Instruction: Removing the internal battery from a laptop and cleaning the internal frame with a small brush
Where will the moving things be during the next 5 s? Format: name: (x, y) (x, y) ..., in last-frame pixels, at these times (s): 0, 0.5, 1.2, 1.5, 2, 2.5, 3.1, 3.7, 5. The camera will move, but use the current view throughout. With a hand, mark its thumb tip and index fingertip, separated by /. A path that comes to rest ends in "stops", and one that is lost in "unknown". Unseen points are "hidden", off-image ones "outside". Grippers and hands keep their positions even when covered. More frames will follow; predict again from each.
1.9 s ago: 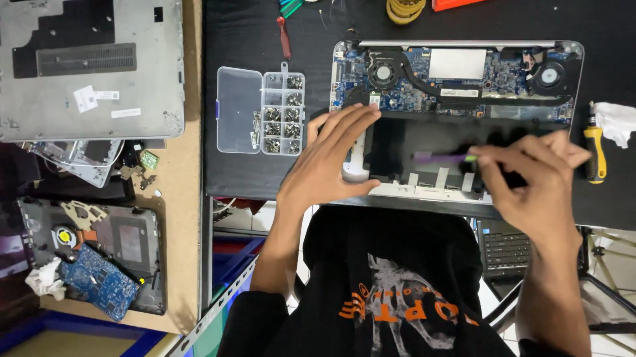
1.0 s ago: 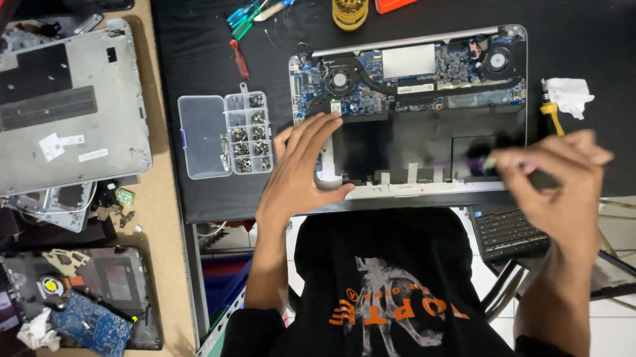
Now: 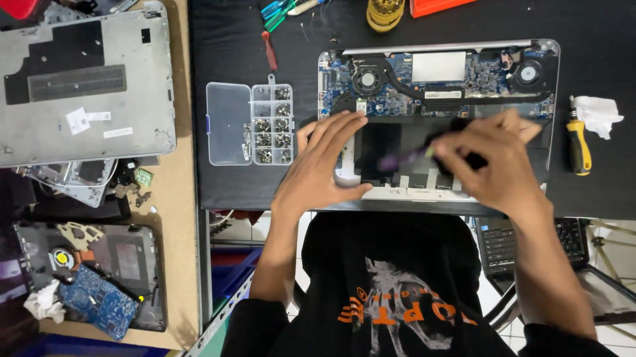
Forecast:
purple and green toothbrush: (429, 152) (406, 143) (485, 86) (530, 150) (424, 185) (428, 178) (417, 181) (553, 168) (526, 117)
left hand: (375, 186)/(367, 120) (373, 188)/(364, 121) (367, 190)/(360, 119) (363, 190)/(365, 133) (372, 189)/(365, 141) (371, 188)/(363, 138) (372, 189)/(362, 140) (363, 196)/(359, 149) (366, 192)/(365, 161)
right hand: (437, 159)/(434, 148) (412, 145)/(411, 136) (494, 101)/(501, 88) (545, 158)/(543, 151) (432, 191)/(431, 177) (433, 186)/(434, 173) (430, 189)/(431, 177) (559, 176)/(564, 171) (515, 114)/(542, 93)

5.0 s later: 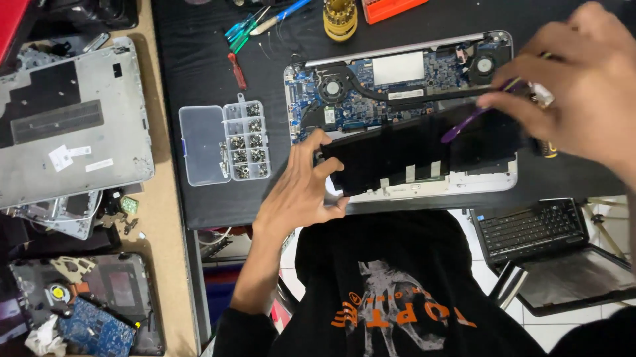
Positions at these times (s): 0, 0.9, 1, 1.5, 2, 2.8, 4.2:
purple and green toothbrush: (487, 106) (634, 107) (564, 121) (564, 138) (447, 206) (481, 203) outside
flat black laptop battery: (422, 149) (431, 149) (427, 155) (432, 164) (431, 174) (440, 180) (447, 176)
left hand: (346, 195)/(339, 165) (350, 193)/(342, 177) (345, 189)/(342, 183) (343, 190)/(335, 180) (349, 198)/(338, 187) (348, 202)/(343, 194) (356, 192)/(344, 187)
right hand: (476, 105)/(498, 82) (606, 113)/(606, 105) (563, 124)/(570, 100) (566, 154)/(565, 124) (462, 202)/(457, 199) (492, 217)/(491, 206) outside

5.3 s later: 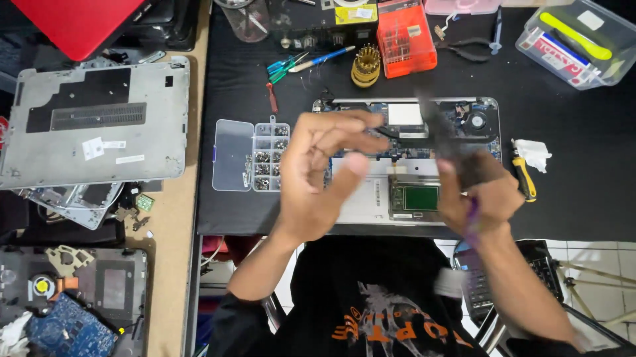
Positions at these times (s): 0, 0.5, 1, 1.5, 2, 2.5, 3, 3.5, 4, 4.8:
purple and green toothbrush: (467, 238) (531, 204) (583, 206) (521, 191) (495, 215) (527, 191) (533, 163) (532, 152) (502, 144) (476, 177)
flat black laptop battery: (452, 149) (492, 118) (418, 161) (407, 172) stops
left hand: (371, 163)/(359, 129) (436, 212)/(428, 142) (356, 215)/(397, 149) (357, 211)/(404, 154) (374, 204)/(395, 156) (384, 210)/(410, 190) (381, 213)/(413, 190) (377, 204)/(408, 188) (384, 202)/(405, 190) (368, 201)/(384, 191)
right hand: (447, 165)/(456, 173) (460, 167)/(469, 141) (559, 205)/(553, 182) (530, 199)/(529, 189) (512, 213)/(510, 207) (534, 190)/(528, 186) (543, 172)/(541, 173) (536, 158)/(534, 165) (518, 147)/(522, 150) (491, 167)/(491, 172)

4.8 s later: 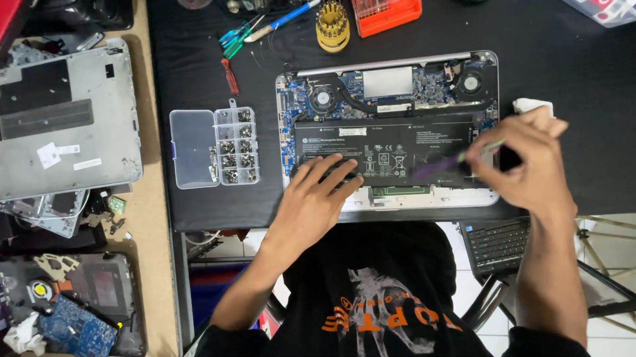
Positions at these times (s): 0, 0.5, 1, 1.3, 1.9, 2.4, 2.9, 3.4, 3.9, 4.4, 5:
purple and green toothbrush: (463, 157) (458, 110) (454, 92) (438, 146) (413, 160) (400, 132) (371, 161) (372, 138) (320, 137) (298, 137) (323, 99)
flat black laptop battery: (386, 152) (382, 153) (380, 152) (382, 153) (379, 153) (376, 155) (371, 153) (370, 153) (369, 151) (358, 160) (369, 158)
left hand: (342, 191)/(358, 180) (337, 191)/(353, 179) (335, 192)/(354, 180) (332, 194)/(353, 179) (313, 184)/(322, 178) (303, 184)/(311, 178) (301, 184)/(309, 177) (299, 186)/(308, 178) (283, 194)/(291, 195) (271, 191)/(279, 203) (284, 195)/(290, 188)
right hand: (482, 143)/(480, 150) (476, 98)/(476, 104) (467, 83)/(474, 85) (457, 130)/(455, 130) (425, 143)/(424, 145) (406, 129)/(407, 128) (372, 160)/(377, 156) (379, 130)/(381, 126) (329, 124)/(328, 124) (302, 123)/(300, 121) (325, 86)/(325, 88)

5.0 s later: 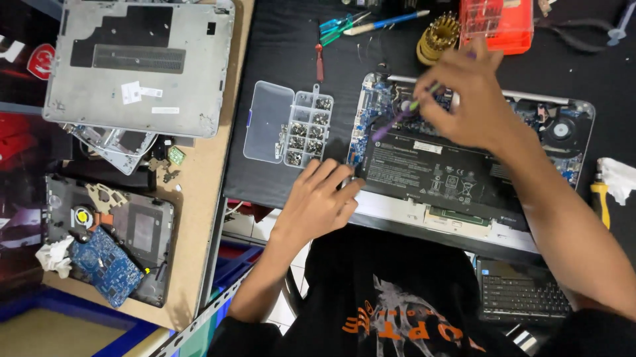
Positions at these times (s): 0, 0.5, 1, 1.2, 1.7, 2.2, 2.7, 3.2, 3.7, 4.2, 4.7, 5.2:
purple and green toothbrush: (411, 107) (510, 79) (577, 168) (564, 189) (545, 168) outside outside outside (496, 211) (463, 199) (447, 197) (471, 201)
flat black laptop battery: (457, 176) (455, 175) (457, 171) (457, 171) (449, 180) (535, 201) outside outside stops
left hand: (350, 189)/(357, 184) (395, 200)/(427, 128) (395, 198)/(442, 129) (393, 199)/(443, 131) (390, 196)/(441, 156) (532, 215)/(607, 177) (521, 207)/(564, 183) (505, 202)/(534, 181) (509, 215)/(534, 220) (455, 189)/(464, 186) (438, 190)/(448, 186) (470, 200)/(477, 199)
right hand: (419, 95)/(417, 97) (510, 86)/(524, 78) (577, 180)/(568, 171) (570, 182)/(574, 178) (527, 167)/(542, 167) outside outside outside (502, 231)/(493, 214) outside outside (488, 209)/(480, 194)

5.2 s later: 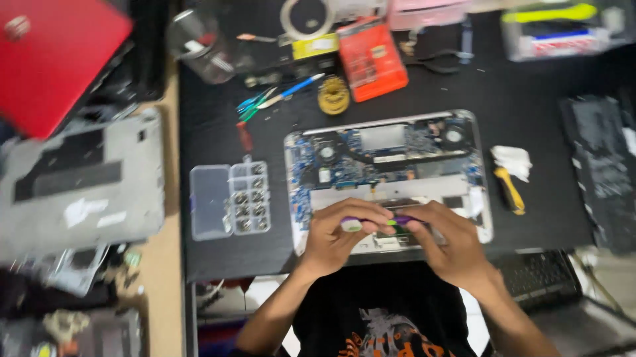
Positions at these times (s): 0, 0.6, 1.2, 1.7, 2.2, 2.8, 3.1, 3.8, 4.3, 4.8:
purple and green toothbrush: (388, 223) (411, 227) (435, 202) (400, 212) (330, 196) (331, 168) (318, 191) (325, 188) (333, 204) (328, 210)
left hand: (378, 225)/(386, 221) (378, 229)/(390, 215) (339, 212)/(349, 203) (317, 204)/(327, 194) (251, 216)/(269, 212) (252, 217)/(270, 214) (253, 216)/(270, 213) (256, 217)/(273, 214) (260, 215)/(277, 214) (263, 214)/(280, 212)
right hand: (408, 224)/(398, 213) (429, 236)/(424, 223) (447, 200)/(444, 200) (409, 216)/(402, 210) (340, 190)/(335, 187) (338, 178)/(337, 176) (330, 186)/(329, 185) (334, 194)/(335, 192) (338, 206)/(344, 207) (334, 208)/(337, 208)

